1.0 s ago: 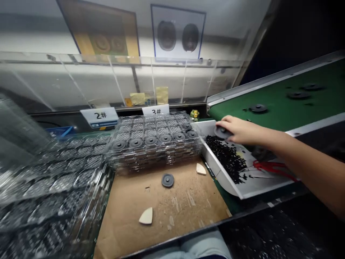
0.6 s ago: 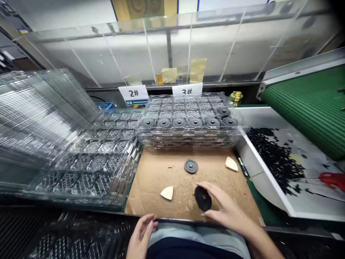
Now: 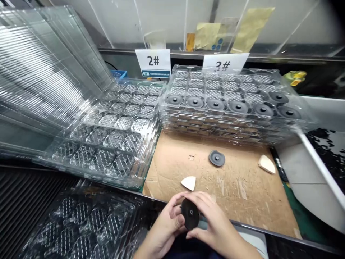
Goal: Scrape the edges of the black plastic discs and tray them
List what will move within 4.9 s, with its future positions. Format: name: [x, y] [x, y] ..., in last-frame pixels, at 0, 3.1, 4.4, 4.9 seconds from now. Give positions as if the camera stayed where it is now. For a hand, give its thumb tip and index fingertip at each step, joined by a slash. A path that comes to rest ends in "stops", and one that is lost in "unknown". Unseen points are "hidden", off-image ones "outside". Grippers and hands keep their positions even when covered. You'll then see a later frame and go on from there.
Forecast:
black plastic disc: [190, 213] [215, 212] [229, 223] [217, 214]
white wedge-shaped scraper: [189, 183] [229, 220] hidden hidden
left hand: [185, 217]/[188, 194] [216, 227]/[211, 191] [230, 229]/[227, 200] unknown
right hand: [184, 242]/[180, 199] [238, 236]/[216, 225] [237, 205]/[218, 206] [246, 220]/[220, 221]

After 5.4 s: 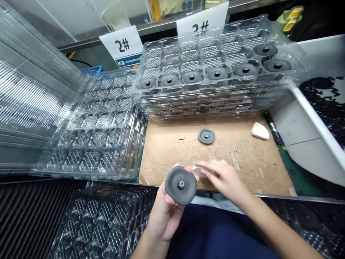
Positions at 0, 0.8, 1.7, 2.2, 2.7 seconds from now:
black plastic disc: [181, 186] [176, 180] [189, 190] [188, 192] [187, 193]
white wedge-shaped scraper: [198, 170] [164, 177] [216, 183] [208, 184] [193, 186]
left hand: [172, 194]/[178, 167] [177, 197]/[181, 170] [175, 196]/[189, 169] unknown
right hand: [201, 169]/[194, 166] [183, 193]/[169, 184] [218, 179]/[210, 175] [200, 194]/[184, 198] [205, 202]/[186, 194]

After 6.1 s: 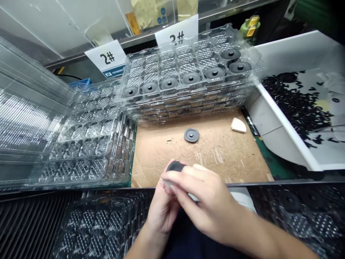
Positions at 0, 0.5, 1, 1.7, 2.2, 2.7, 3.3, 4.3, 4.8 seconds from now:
black plastic disc: [175, 170] [186, 183] [174, 205] [157, 191] [165, 188] [186, 121] [207, 56] [208, 60] [208, 60]
white wedge-shaped scraper: [181, 191] [202, 186] [161, 192] [171, 164] stops
left hand: [173, 182]/[173, 162] [180, 195]/[181, 166] [165, 196]/[180, 178] [141, 204]/[135, 171] [167, 201]/[131, 170] unknown
right hand: [178, 185]/[166, 180] [203, 183]/[190, 181] [173, 185]/[157, 189] [174, 166]/[166, 165] [164, 192]/[162, 185] [185, 167]/[181, 168] [200, 160]/[192, 160] [344, 34]/[313, 38] [301, 35]/outside

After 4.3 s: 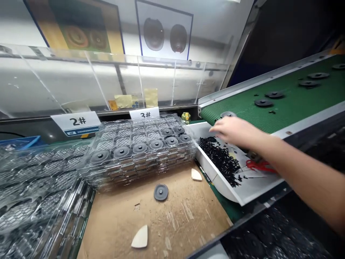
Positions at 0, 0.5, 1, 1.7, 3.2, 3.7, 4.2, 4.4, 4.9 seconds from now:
black plastic disc: [229, 115] [207, 124] outside outside hidden hidden [151, 257] outside [131, 258]
white wedge-shaped scraper: [141, 237] [141, 237] [141, 237] [132, 235] [161, 239] [168, 229] [151, 253] [144, 257] [157, 230]
right hand: [217, 136]/[210, 134] [203, 137]/[199, 119] outside [135, 241]/[131, 239] [179, 241]/[161, 252] [175, 234]/[160, 244] [171, 253]/outside [161, 248]/[141, 250] [157, 232]/[150, 231]

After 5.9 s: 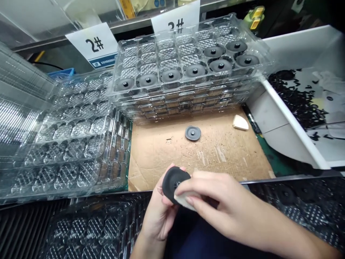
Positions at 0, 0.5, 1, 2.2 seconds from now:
black plastic disc: [177, 185] [184, 187] [191, 190] [181, 194]
white wedge-shaped scraper: [185, 199] [188, 168] [196, 160] hidden
right hand: [180, 197]/[165, 203] [207, 177]/[188, 179] [206, 162]/[189, 156] [189, 182]/[173, 181]

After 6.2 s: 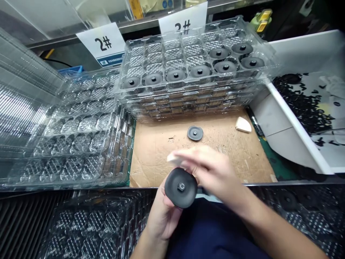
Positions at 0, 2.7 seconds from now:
black plastic disc: [181, 188] [182, 196]
left hand: [172, 198]/[181, 172] [186, 193]/[191, 174]
right hand: [185, 166]/[170, 162] [189, 185]/[171, 195]

